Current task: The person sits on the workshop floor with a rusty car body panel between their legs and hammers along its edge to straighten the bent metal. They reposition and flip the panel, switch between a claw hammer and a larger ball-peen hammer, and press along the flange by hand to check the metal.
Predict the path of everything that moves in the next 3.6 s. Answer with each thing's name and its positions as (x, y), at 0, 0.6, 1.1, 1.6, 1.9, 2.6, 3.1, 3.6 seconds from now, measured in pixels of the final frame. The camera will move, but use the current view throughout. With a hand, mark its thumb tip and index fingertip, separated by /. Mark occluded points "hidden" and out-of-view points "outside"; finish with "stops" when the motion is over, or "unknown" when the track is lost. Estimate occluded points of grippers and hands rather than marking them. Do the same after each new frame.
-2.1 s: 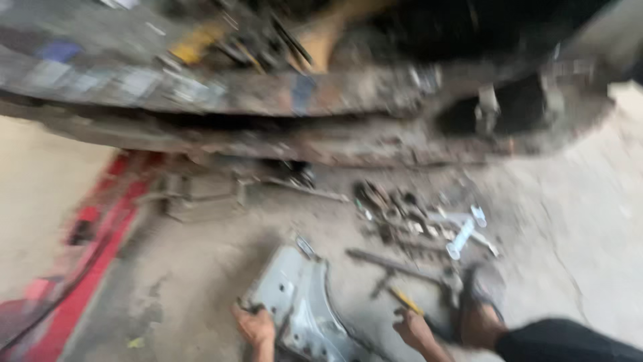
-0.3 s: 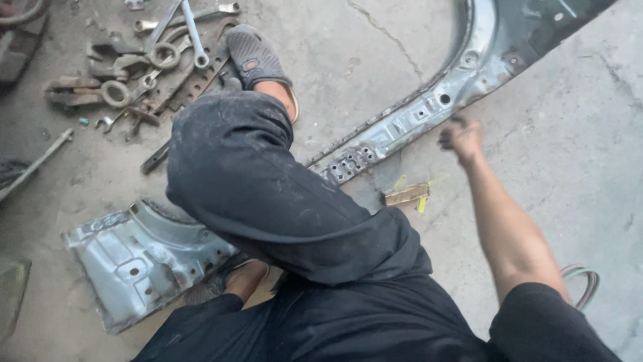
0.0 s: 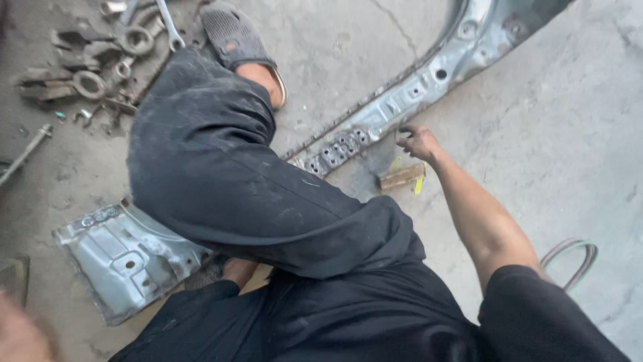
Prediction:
grey car body panel: (327, 156) (182, 237) (120, 274) stops
worn wooden block: (401, 177) hidden hidden hidden (166, 131) (165, 244) (128, 149) (45, 128)
white printed paper sheet: hidden (274, 241) (274, 241) (329, 200) (299, 206) (278, 232) stops
left hand: (41, 285)/(14, 288) (96, 267)/(82, 267) (247, 273)/(242, 271) (330, 227)/(336, 219) (297, 220)/(301, 210) (214, 235)/(186, 215) (198, 191)/(190, 179) (11, 251)/(24, 239)
right hand: (395, 140)/(397, 124) (389, 175)/(383, 155) (337, 119)/(323, 106) (267, 127)/(256, 122) (217, 148)/(208, 147) (178, 236)/(188, 218) (124, 126)/(129, 128) (71, 133)/(90, 140)

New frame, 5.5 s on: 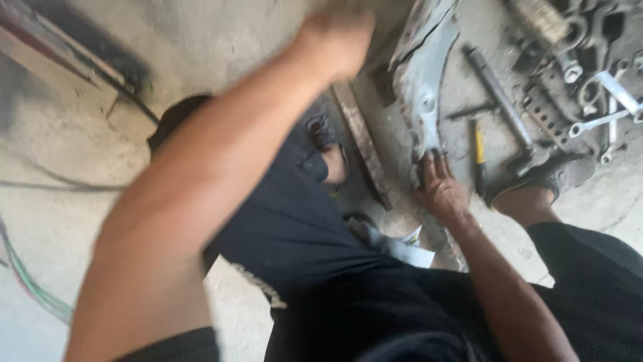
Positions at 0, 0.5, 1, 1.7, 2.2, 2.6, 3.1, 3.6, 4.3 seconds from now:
grey car body panel: (424, 101) (411, 108) (388, 116) (394, 110) (383, 108) (379, 106) (383, 106) (387, 103) (389, 98)
small rectangular steel block: hidden hidden (301, 54) (293, 67) stops
rusty flat steel bar: (362, 141) (367, 161) (350, 141) (356, 142) (357, 138) hidden hidden hidden (364, 139)
left hand: (366, 33)/(367, 18) (376, 95)/(373, 71) (294, 56)/(286, 45) (352, 108)/(316, 89) (343, 99)/(326, 68) (309, 78)/(305, 73) (342, 53)/(326, 42) (324, 40)/(326, 58) (341, 77)/(340, 71)
right hand: (416, 192)/(430, 152) (406, 190)/(412, 158) (384, 184)/(391, 159) (393, 174)/(398, 148) (381, 177)/(386, 151) (380, 173)/(384, 146) (382, 175)/(381, 146) (374, 187)/(399, 145) (385, 184)/(404, 141)

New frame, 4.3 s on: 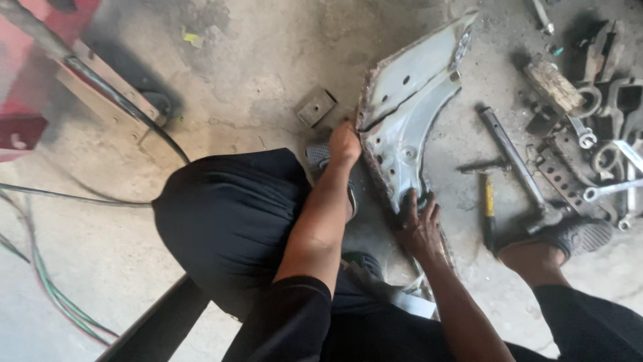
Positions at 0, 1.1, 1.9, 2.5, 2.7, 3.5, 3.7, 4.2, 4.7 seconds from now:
grey car body panel: (402, 151) (390, 160) (385, 159) (386, 156) (385, 154) (386, 155) (384, 155) (387, 159) (396, 163)
small rectangular steel block: (315, 108) (315, 108) hidden hidden (312, 110) (295, 109) (295, 121) (373, 151) (379, 173)
rusty flat steel bar: (376, 186) (388, 228) stops
left hand: (358, 125)/(358, 118) (335, 95)/(337, 93) (342, 98)/(323, 85) (352, 100)/(341, 85) (309, 99)/(302, 87) (309, 104)/(287, 96) (295, 104)/(290, 106) (380, 160)/(365, 141) (378, 188)/(373, 161)
right hand: (393, 230)/(415, 190) (381, 226)/(401, 193) (386, 226)/(391, 200) (374, 217)/(379, 186) (373, 224)/(379, 187) (374, 219)/(378, 188) (372, 216)/(369, 190) (379, 222)/(384, 187) (413, 228)/(429, 200)

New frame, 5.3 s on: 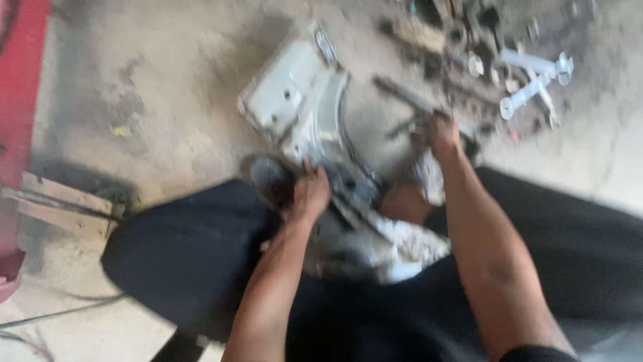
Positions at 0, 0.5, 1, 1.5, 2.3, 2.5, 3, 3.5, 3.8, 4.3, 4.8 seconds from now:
large ball-peen hammer: (420, 104) (428, 113) (492, 136) (377, 168) (368, 199) (373, 188) (383, 192) (355, 170) (370, 176) (370, 178) (356, 176)
small rectangular steel block: (316, 171) (314, 179) (326, 168) (291, 144) (306, 122) (315, 129) (318, 129) (315, 128) (313, 127) (305, 124) (310, 125)
left hand: (321, 178)/(317, 168) (321, 192)/(313, 177) (337, 175)/(322, 165) (302, 147)/(290, 156) (314, 143)/(312, 124) (327, 142)/(313, 113) (325, 142)/(316, 112) (328, 143)/(316, 116) (324, 139)/(309, 111) (318, 133)/(299, 109) (327, 139)/(315, 112)
right hand: (427, 113)/(434, 98) (420, 89)/(414, 92) (501, 108)/(492, 116) (385, 173)/(386, 157) (362, 201)/(370, 188) (365, 198)/(368, 196) (375, 196)/(376, 199) (357, 184)/(365, 184) (363, 187)/(374, 192) (361, 186)/(371, 196) (354, 188)/(362, 184)

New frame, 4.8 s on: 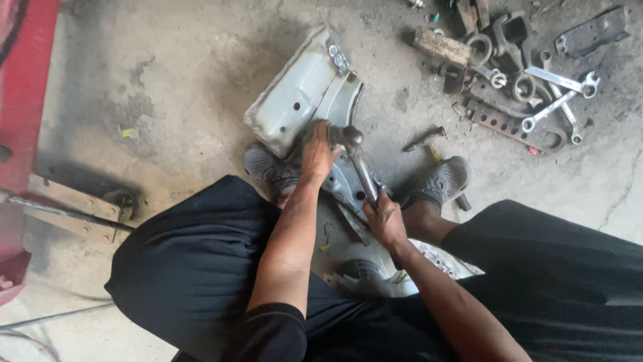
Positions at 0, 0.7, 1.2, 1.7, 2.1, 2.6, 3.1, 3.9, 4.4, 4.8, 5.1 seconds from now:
large ball-peen hammer: (370, 189) (390, 182) (369, 185) (372, 182) (508, 195) (378, 177) (406, 182) (368, 175) (628, 179) (389, 174) (402, 178)
small rectangular steel block: (323, 133) (332, 134) (320, 134) (320, 131) (336, 126) (325, 125) (303, 135) (325, 126) (331, 118) (328, 122) (305, 122)
left hand: (340, 148)/(329, 120) (343, 141)/(324, 121) (341, 143)/(325, 122) (341, 138)/(326, 120) (344, 131)/(327, 110) (342, 132)/(330, 114) (316, 135)/(303, 129) (340, 131)/(326, 113) (348, 134)/(330, 107) (343, 134)/(327, 110) (324, 129)/(304, 120)
right hand: (367, 200)/(375, 196) (383, 199)/(391, 206) (365, 198)/(375, 199) (372, 199)/(378, 201) (473, 174)/(482, 177) (380, 200)/(390, 203) (393, 200)/(398, 213) (365, 193)/(372, 196) (487, 183)/(489, 181) (384, 195)/(391, 202) (390, 199)/(394, 207)

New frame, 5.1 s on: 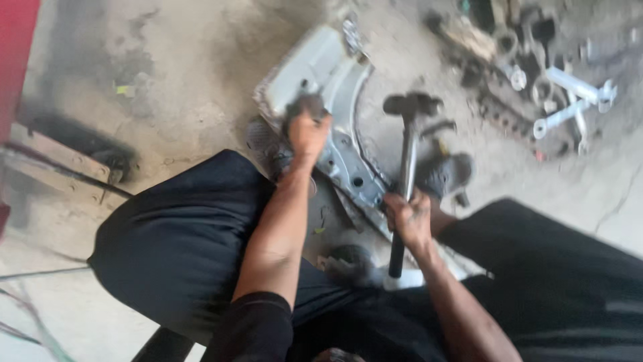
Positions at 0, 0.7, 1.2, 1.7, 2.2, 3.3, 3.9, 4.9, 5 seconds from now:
large ball-peen hammer: (406, 176) (374, 184) (366, 179) (639, 203) (420, 179) (381, 191) (420, 206) (369, 173) (373, 171)
small rectangular steel block: (311, 106) (333, 126) (329, 116) (341, 121) (343, 126) (330, 134) (332, 132) (327, 114) (326, 113)
left hand: (331, 115)/(311, 103) (342, 134)/(326, 114) (343, 138)/(336, 115) (349, 138)/(341, 112) (350, 140)/(341, 115) (339, 147)/(333, 124) (342, 143)/(337, 117) (340, 134)/(333, 103) (341, 131)/(334, 103)
right hand: (392, 196)/(394, 205) (367, 204)/(371, 211) (363, 200)/(366, 204) (531, 230)/(524, 228) (407, 199)/(405, 203) (378, 208)/(382, 211) (398, 203)/(398, 210) (366, 195)/(370, 198) (372, 193)/(375, 197)

